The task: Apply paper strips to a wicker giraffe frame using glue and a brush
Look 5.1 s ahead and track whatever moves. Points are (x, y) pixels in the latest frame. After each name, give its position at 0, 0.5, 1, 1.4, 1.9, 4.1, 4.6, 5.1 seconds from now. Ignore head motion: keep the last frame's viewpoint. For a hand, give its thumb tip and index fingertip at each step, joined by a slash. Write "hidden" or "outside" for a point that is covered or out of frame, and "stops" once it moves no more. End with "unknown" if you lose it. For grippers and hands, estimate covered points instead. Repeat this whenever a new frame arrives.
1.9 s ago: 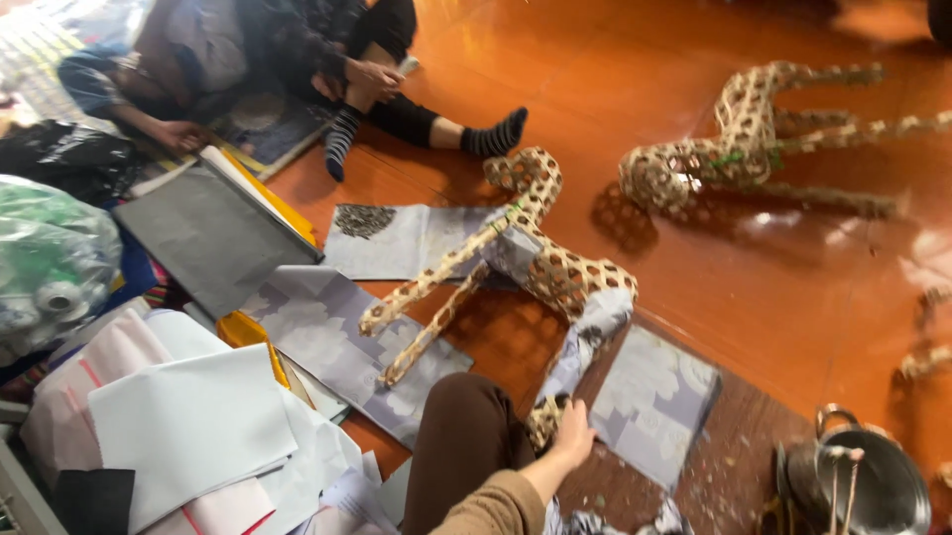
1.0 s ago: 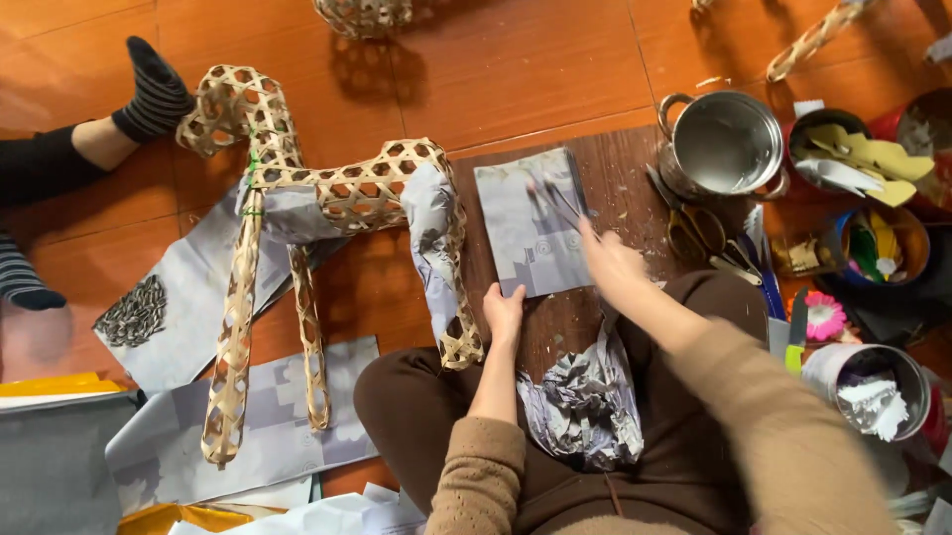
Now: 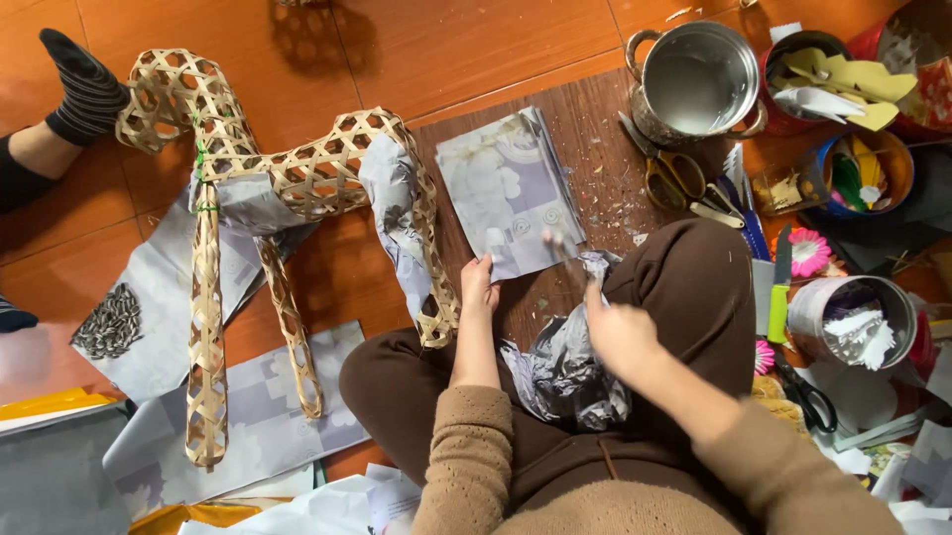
woven wicker giraffe frame: (305, 181) (305, 181) (305, 181) (305, 181) (305, 181) (308, 140) (356, 133) (395, 113)
two-stick glue brush: (570, 265) (536, 172) (514, 197) (551, 159) (678, 133) hidden hidden hidden
grey-lilac floral paper sheet: (506, 196) (499, 200) (503, 199) (500, 206) (502, 208) hidden hidden (607, 330)
left hand: (491, 249)/(492, 249) (489, 255)/(492, 253) (491, 250)/(494, 253) (486, 256)/(489, 259) (495, 247)/(475, 243) (142, 291)/(140, 275) (406, 300)/(371, 267) (383, 240)/(368, 233)
right hand: (601, 320)/(595, 290) (566, 225)/(551, 200) (556, 219)/(549, 211) (581, 190)/(578, 178) (692, 132)/(657, 134) unknown

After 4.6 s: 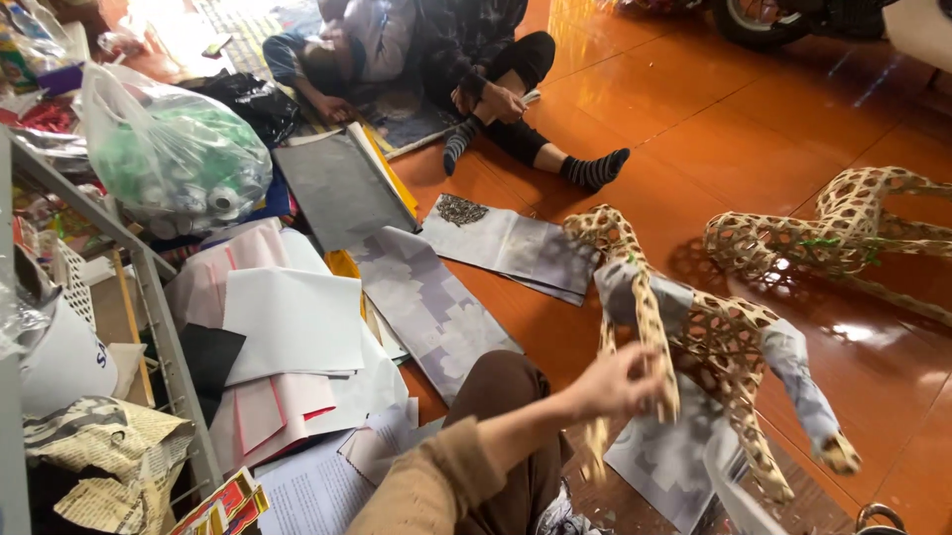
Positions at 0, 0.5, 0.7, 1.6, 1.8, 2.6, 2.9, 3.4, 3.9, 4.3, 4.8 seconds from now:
woven wicker giraffe frame: (699, 320) (693, 334) (714, 353) (707, 361) (708, 355) (703, 357) (705, 356) (710, 360) (708, 363) (701, 360) (710, 354)
grey-lilac floral paper sheet: hidden outside (714, 522) (626, 401) (621, 400) (622, 406) (626, 403) (640, 375) (640, 411) (635, 408) (647, 363)
left hand: (666, 383)/(664, 353) (636, 361)/(626, 349) (646, 379)/(636, 362) (617, 337)/(616, 331) (617, 356)/(614, 336) (640, 342)/(651, 328) (629, 336)/(633, 318) (658, 358)/(643, 330) (651, 354)/(637, 326) (646, 352)/(633, 326) (629, 373)/(618, 371)

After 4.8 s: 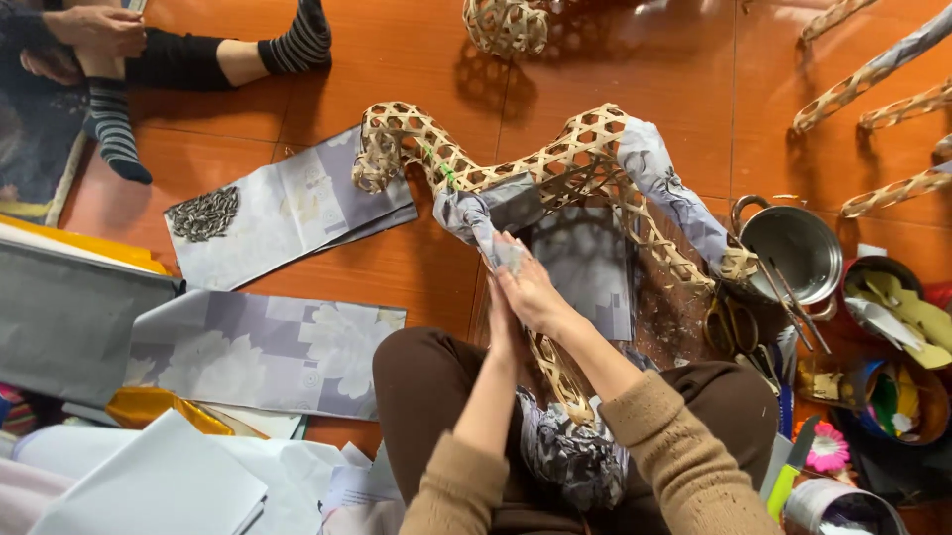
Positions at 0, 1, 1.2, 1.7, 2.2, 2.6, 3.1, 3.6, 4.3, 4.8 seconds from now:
woven wicker giraffe frame: (535, 181) (537, 174) (541, 170) (542, 163) (423, 24) (389, 111) (386, 129) stops
grey-lilac floral paper sheet: (491, 241) (497, 243) (501, 244) (506, 229) (560, 131) (514, 181) (481, 218) stops
crumpled grey-white rag: (574, 450) (574, 450) (574, 450) (574, 450) (574, 450) (574, 450) (574, 450) (574, 450) (585, 429) (580, 433)
left hand: (484, 257)/(476, 254) (533, 242)/(508, 240) (515, 218)/(518, 226) (495, 273)/(511, 278) (400, 278)/(425, 234) (474, 227)/(473, 218) (524, 316)/(528, 320) (548, 316)/(541, 308) (546, 330)/(533, 323) (539, 321)/(532, 320)
right hand: (496, 269)/(498, 246) (527, 315)/(531, 293) (538, 310)/(536, 293) (542, 335)/(544, 297) (642, 290)/(605, 258) (627, 333)/(620, 329) (564, 333)/(582, 329) (577, 359)/(587, 351) (585, 476)/(568, 446) (572, 490)/(576, 494)

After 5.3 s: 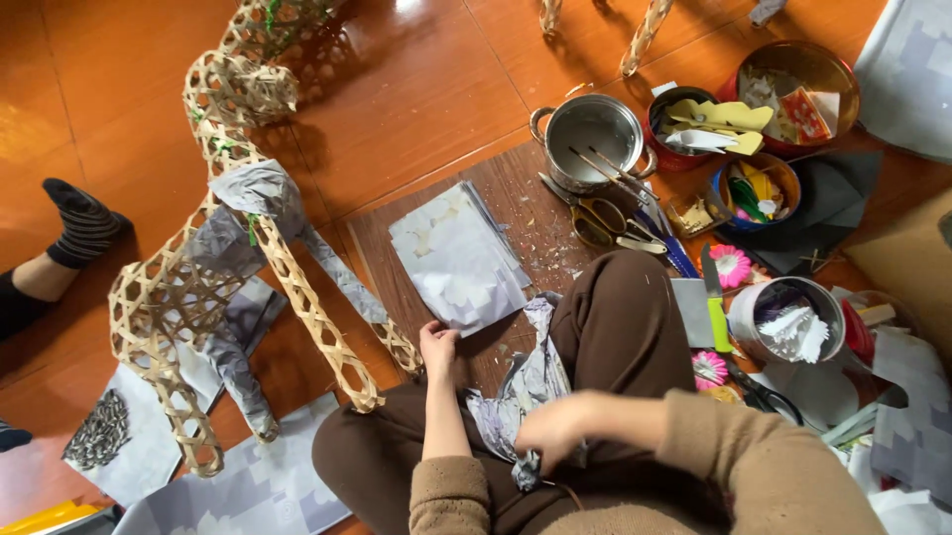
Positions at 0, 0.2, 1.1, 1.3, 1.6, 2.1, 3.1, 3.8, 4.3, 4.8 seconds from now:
two-stick glue brush: (613, 175) (613, 175) (578, 186) (559, 179) (475, 278) (435, 304) (442, 227) (454, 195) (619, 173) (619, 173)
grey-lilac floral paper sheet: (457, 262) (457, 263) (437, 271) (427, 266) (420, 267) (424, 266) (425, 270) (426, 272) (424, 289) (439, 321)
left hand: (455, 333)/(440, 324) (457, 319)/(449, 323) (446, 315)/(439, 310) (439, 312)/(435, 311) (446, 315)/(440, 313) (444, 313)/(444, 309) (442, 315)/(441, 315) (442, 319)/(443, 316) (430, 299)/(435, 298) (285, 319)/(321, 287)
right hand: (542, 459)/(526, 449) (557, 223)/(557, 223) (583, 220)/(573, 215) (570, 228)/(560, 217) (530, 299)/(497, 275) (489, 344)/(461, 321) (474, 260)/(460, 240) (483, 234)/(478, 220) (508, 284)/(504, 250) (503, 279)/(474, 283)

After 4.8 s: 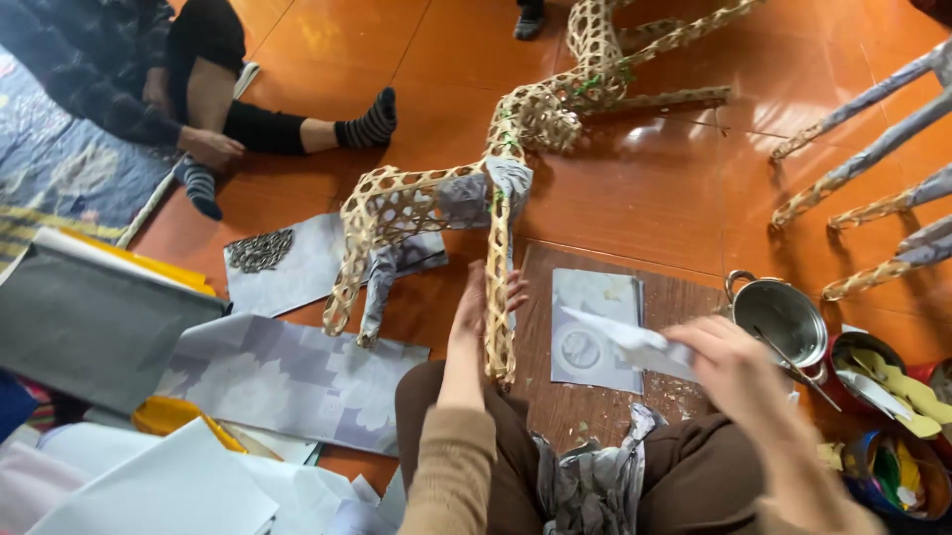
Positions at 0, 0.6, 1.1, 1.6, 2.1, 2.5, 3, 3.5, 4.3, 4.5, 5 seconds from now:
woven wicker giraffe frame: (439, 201) (477, 249) (470, 248) (470, 248) (473, 253) (469, 258) (471, 248) (469, 254) (468, 260) (472, 255) (472, 250)
grey-lilac floral paper sheet: (632, 342) (590, 375) (530, 295) (530, 295) (530, 296) (531, 312) (552, 295) (553, 296) (540, 276) (543, 273) (544, 286)
left hand: (481, 266)/(506, 266) (552, 302)/(546, 306) (482, 281)/(482, 283) (492, 298)/(486, 302) (500, 287)/(490, 268) (565, 264)/(545, 257) (559, 270)/(546, 237) (564, 264)/(546, 231) (521, 321)/(513, 307) (518, 314)/(508, 304) (560, 283)/(552, 286)
right hand: (688, 352)/(665, 338) (584, 262)/(587, 272) (539, 221)/(551, 235) (548, 235)/(550, 235) (527, 268)/(553, 234) (526, 304)/(550, 269) (564, 359)/(552, 318) (590, 331)/(543, 323) (521, 308)/(525, 294) (517, 313)/(526, 327) (550, 331)/(539, 338)

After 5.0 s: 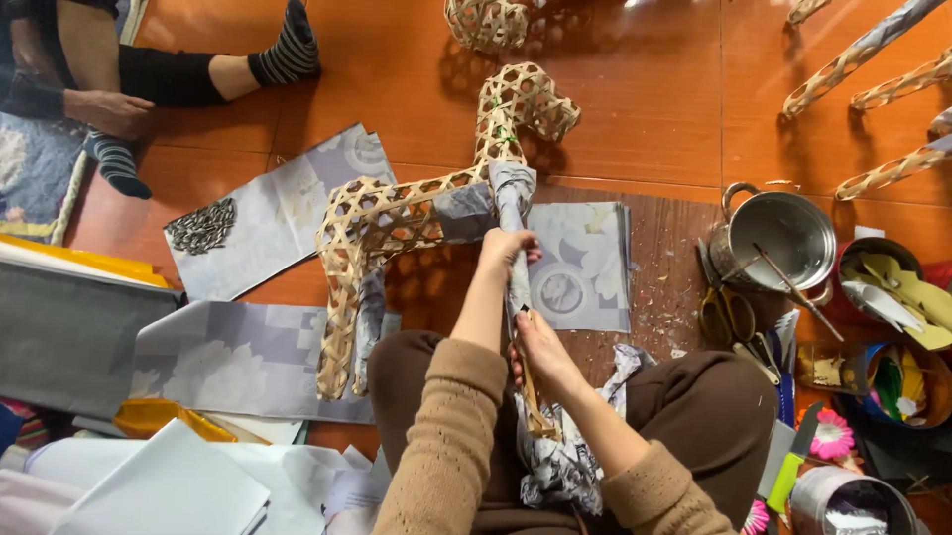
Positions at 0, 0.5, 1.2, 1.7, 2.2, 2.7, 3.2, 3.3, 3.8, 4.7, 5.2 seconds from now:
woven wicker giraffe frame: (431, 213) (426, 213) (428, 212) (421, 203) (550, 136) (561, 129) stops
two-stick glue brush: (793, 290) (793, 290) (793, 290) (793, 290) (793, 290) (793, 290) (783, 267) (788, 267) (736, 262) (821, 256) (593, 307)
grey-lilac floral paper sheet: (515, 253) (512, 257) (513, 254) (510, 256) (647, 157) (657, 149) stops
left hand: (537, 238)/(529, 240) (525, 200)/(505, 186) (485, 180)/(502, 144) (319, 344)/(333, 344) (468, 261)/(469, 255) (541, 316)/(539, 311) (541, 318)/(533, 317) (538, 317)/(536, 317) (531, 327)/(541, 309) (551, 318)/(537, 295) (552, 316)/(549, 306)
right hand: (521, 314)/(512, 319) (516, 317)/(505, 318) (519, 318)/(513, 316) (505, 388)/(527, 342) (710, 256)/(684, 242) (749, 258)/(733, 265) (804, 311)/(798, 295) (799, 310)/(795, 306) (723, 293)/(706, 292) (815, 298)/(800, 280) (630, 345)/(619, 322)

